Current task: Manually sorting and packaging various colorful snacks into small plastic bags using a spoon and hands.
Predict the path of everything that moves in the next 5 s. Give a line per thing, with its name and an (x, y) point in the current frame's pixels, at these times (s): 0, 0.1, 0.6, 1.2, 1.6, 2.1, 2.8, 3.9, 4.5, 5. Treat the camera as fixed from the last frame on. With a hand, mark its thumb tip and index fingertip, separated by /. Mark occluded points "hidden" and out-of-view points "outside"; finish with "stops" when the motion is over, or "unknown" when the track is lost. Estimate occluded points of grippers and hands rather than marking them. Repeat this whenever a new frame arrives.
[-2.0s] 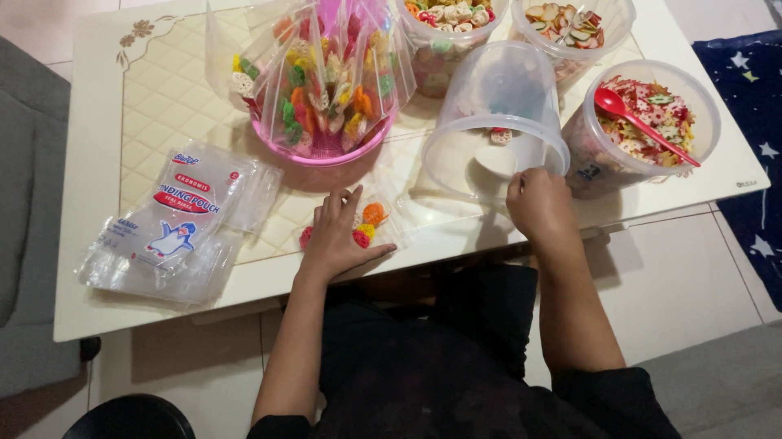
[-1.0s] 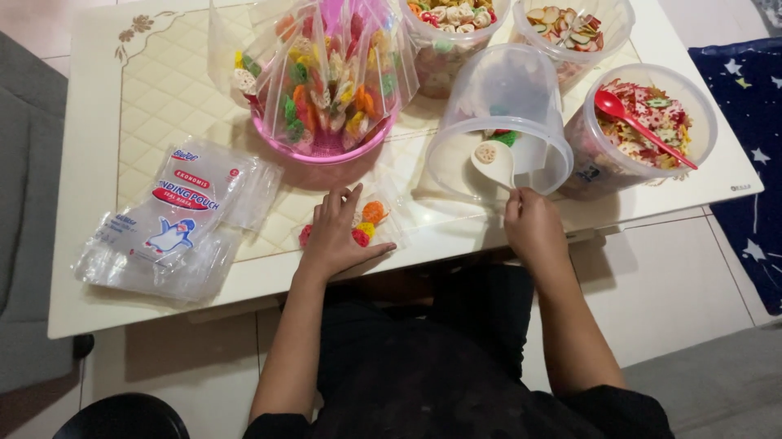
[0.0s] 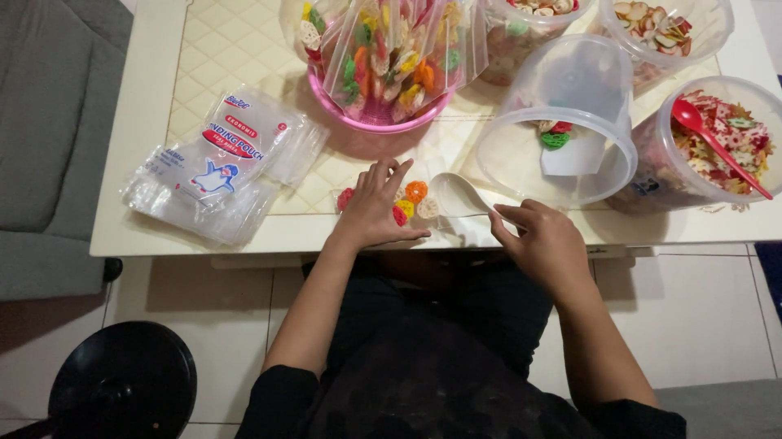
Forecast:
white plastic spoon: (470, 202) (470, 202) (473, 202) (469, 201) (508, 180) (527, 150) (520, 164) stops
clear pouch of colorful round crackers: (393, 205) (393, 204) (395, 203) (395, 203) (382, 201) (388, 200) (386, 198) (377, 235) (380, 237) (386, 238)
round white cracker: (428, 210) (428, 210) (428, 210) (428, 210) (428, 210) (428, 210) (428, 210) (377, 200) (384, 206) (388, 209)
left hand: (426, 240)/(413, 165) (426, 240)/(413, 164) (428, 237)/(413, 162) (426, 238)/(413, 162) (417, 232)/(398, 159) (424, 234)/(402, 160) (426, 229)/(399, 152) (383, 184)/(381, 183) (377, 180)/(380, 182) (385, 187)/(385, 183)
right hand: (491, 218)/(495, 211) (491, 218)/(497, 211) (493, 220)/(498, 213) (488, 220)/(496, 211) (527, 209)/(530, 206) (534, 174)/(535, 166) (440, 207)/(448, 187) (388, 182)/(390, 183) (394, 188)/(395, 187) (385, 192)/(385, 187)

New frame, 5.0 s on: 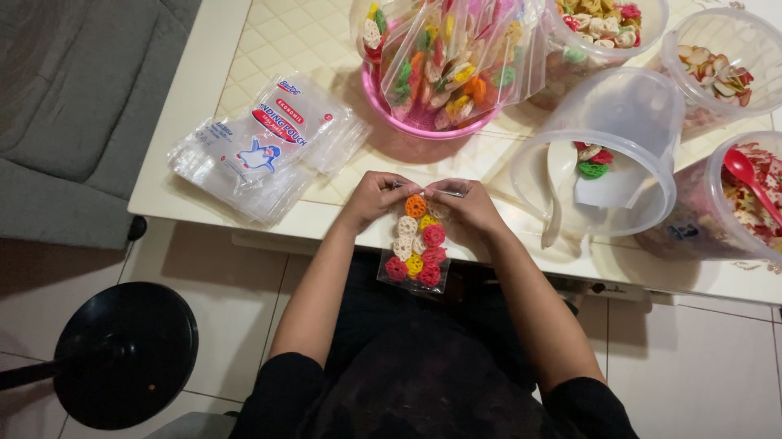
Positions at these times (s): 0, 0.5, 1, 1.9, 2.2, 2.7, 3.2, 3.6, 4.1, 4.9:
left hand: (423, 190)/(423, 187) (423, 189)/(423, 186) (423, 191)/(423, 187) (424, 194)/(423, 186) (423, 194)/(421, 185) (415, 180)/(414, 179) (426, 198)/(424, 189) (424, 198)/(422, 189) (422, 191)/(419, 186) (414, 175)/(417, 183)
right hand: (423, 195)/(424, 190) (426, 193)/(428, 189) (425, 196)/(426, 192) (423, 194)/(427, 191) (424, 193)/(427, 190) (435, 185)/(435, 189) (430, 192)/(430, 195) (430, 190)/(430, 191) (434, 185)/(433, 189) (433, 183)/(435, 185)

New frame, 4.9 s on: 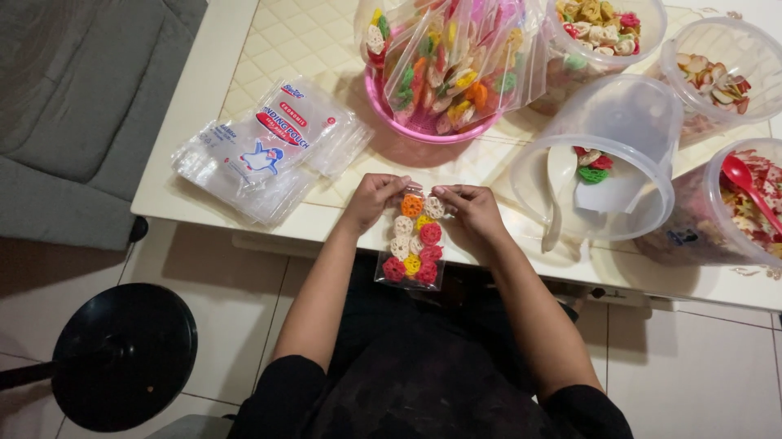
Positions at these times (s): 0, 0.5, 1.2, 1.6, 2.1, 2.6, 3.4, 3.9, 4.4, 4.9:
clear pouch of colorful round crackers: (414, 237) (413, 223) (419, 206) (440, 151) (430, 75) (408, 92) (402, 109) stops
round white cracker: (434, 207) (428, 191) (437, 176) hidden hidden hidden hidden hidden hidden hidden
left hand: (415, 178)/(418, 186) (396, 166)/(408, 174) (392, 163)/(405, 162) (374, 153)/(397, 152) (370, 148)/(401, 151) (379, 148)/(403, 145) (378, 150)/(406, 151) (391, 161)/(403, 155) (351, 172)/(339, 152) (335, 164)/(336, 165)
right hand: (434, 187)/(436, 189) (429, 198)/(429, 196) (435, 195)/(440, 195) (438, 167)/(459, 149) (435, 102)/(451, 88) (405, 124)/(412, 87) (444, 158)/(451, 127) (437, 190)/(434, 179) (433, 191)/(430, 182) (434, 193)/(429, 185)

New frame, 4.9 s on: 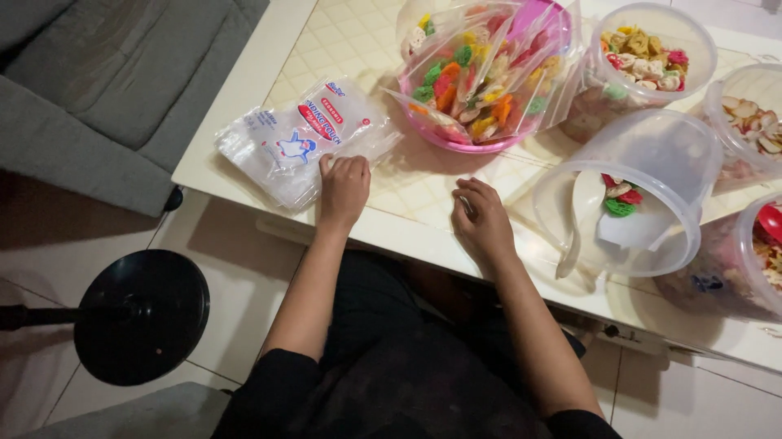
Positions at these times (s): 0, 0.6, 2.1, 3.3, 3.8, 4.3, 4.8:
empty clear plastic pouch: hidden hidden (390, 171) (456, 230) (449, 243) (445, 224) (439, 221)
left hand: (366, 163)/(367, 164) (371, 171)/(372, 169) (372, 167)/(363, 148) (434, 227)/(432, 218) (429, 219)/(430, 223) (404, 189)/(398, 174) (335, 145)/(332, 130)
right hand: (457, 204)/(453, 195) (459, 203)/(455, 195) (395, 183)/(399, 165) (496, 232)/(490, 227) (499, 232)/(495, 223) (488, 234)/(494, 224) (464, 221)/(466, 194)

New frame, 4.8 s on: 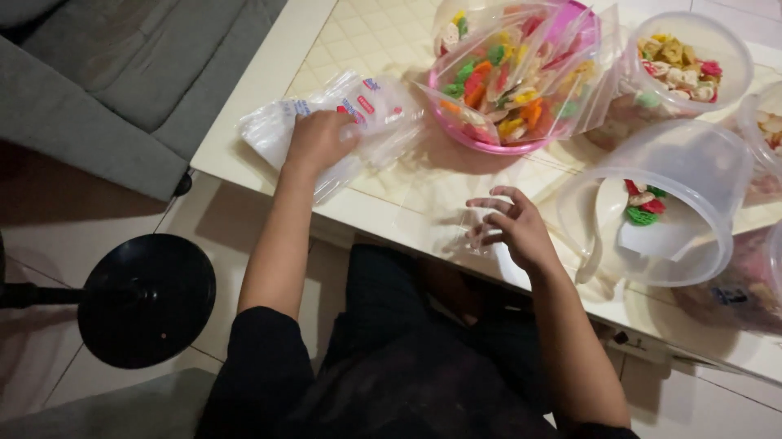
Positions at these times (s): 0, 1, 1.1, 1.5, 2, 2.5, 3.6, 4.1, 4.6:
penguin-printed plastic pouch package: (340, 119) (343, 76) (349, 81) (340, 118) (343, 116) (344, 120) (347, 123) (348, 123) (353, 127)
empty clear plastic pouch: (462, 219) (373, 139) (372, 140) hidden hidden hidden hidden hidden hidden
empty clear plastic pouch: hidden hidden hidden hidden hidden (399, 161) (417, 176) (458, 217) (485, 242)
left hand: (359, 138)/(355, 122) (341, 96)/(338, 93) (346, 100)/(344, 94) (391, 166)/(353, 114) (390, 150)/(372, 127) (396, 162)/(372, 120) (392, 161)/(373, 123) (394, 165)/(375, 123) (418, 152)/(413, 129)
right hand: (487, 221)/(491, 193) (382, 130)/(397, 127) (382, 129)/(391, 132) (401, 163)/(405, 140) (389, 176)/(388, 159) (387, 190)/(390, 168) (411, 222)/(408, 196) (449, 270)/(453, 229) (519, 244)/(518, 236)

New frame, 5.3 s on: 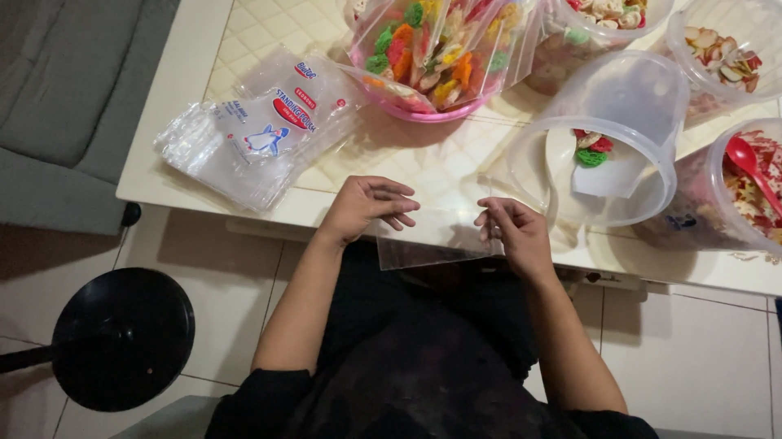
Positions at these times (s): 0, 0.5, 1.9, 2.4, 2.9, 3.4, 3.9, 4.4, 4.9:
empty clear plastic pouch: (436, 238) (424, 232) (419, 202) (418, 202) (417, 202) (418, 202) (425, 208) (427, 211) (430, 221)
left hand: (411, 210)/(412, 195) (397, 197)/(394, 190) (462, 240)/(459, 159) (458, 237)/(459, 161) (457, 238)/(458, 157) (454, 239)/(459, 163) (444, 237)/(459, 178) (448, 247)/(459, 199) (433, 254)/(425, 230)
right hand: (493, 201)/(483, 202) (483, 207)/(469, 203) (463, 196)/(471, 179) (456, 196)/(464, 195) (462, 189)/(459, 187) (449, 203)/(449, 195) (450, 216)/(445, 197) (467, 231)/(438, 223) (438, 250)/(424, 218)

